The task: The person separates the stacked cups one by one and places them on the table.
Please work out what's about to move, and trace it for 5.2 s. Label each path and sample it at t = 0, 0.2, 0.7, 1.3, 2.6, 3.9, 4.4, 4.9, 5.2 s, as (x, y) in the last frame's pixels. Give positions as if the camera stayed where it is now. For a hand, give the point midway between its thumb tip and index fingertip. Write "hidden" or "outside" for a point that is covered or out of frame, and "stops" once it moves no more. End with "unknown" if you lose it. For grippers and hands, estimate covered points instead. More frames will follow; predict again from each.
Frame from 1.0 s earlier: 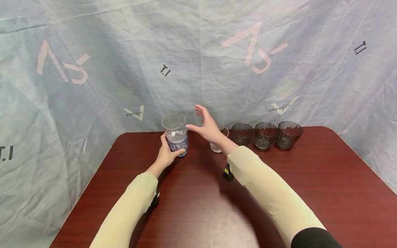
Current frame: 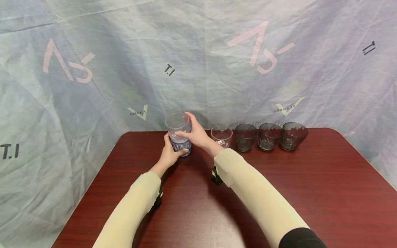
clear plastic cup: (179, 126) (178, 126) (178, 124) (182, 119) (228, 152) (226, 162) stops
right hand: (181, 122) (181, 122) (181, 121) (186, 113) (231, 149) (228, 157) (230, 141) (217, 118) (206, 116)

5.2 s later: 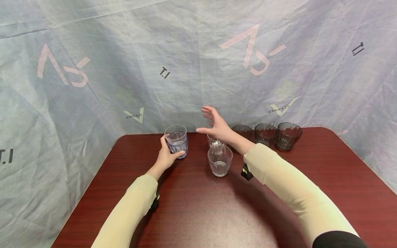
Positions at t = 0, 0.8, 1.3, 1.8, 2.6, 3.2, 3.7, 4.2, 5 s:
clear faceted plastic cup: (176, 137) (176, 137) (176, 137) (176, 137) (176, 136) (183, 125) (197, 124) (220, 123) (254, 144)
right hand: (201, 118) (184, 129) (180, 132) (179, 133) (178, 132) (186, 120) (201, 118) (225, 120) (260, 142)

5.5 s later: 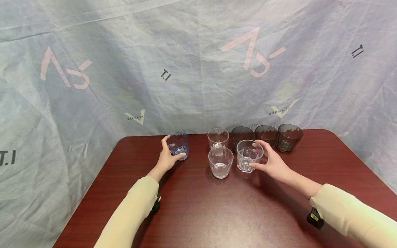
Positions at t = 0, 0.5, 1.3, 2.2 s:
blue translucent plastic cup: (179, 147) (179, 147) (178, 147) (185, 130)
left hand: (177, 145) (177, 144) (177, 145) (183, 128)

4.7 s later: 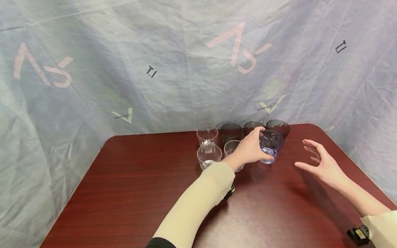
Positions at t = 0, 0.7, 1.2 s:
right hand: (302, 152) (318, 161) (318, 158)

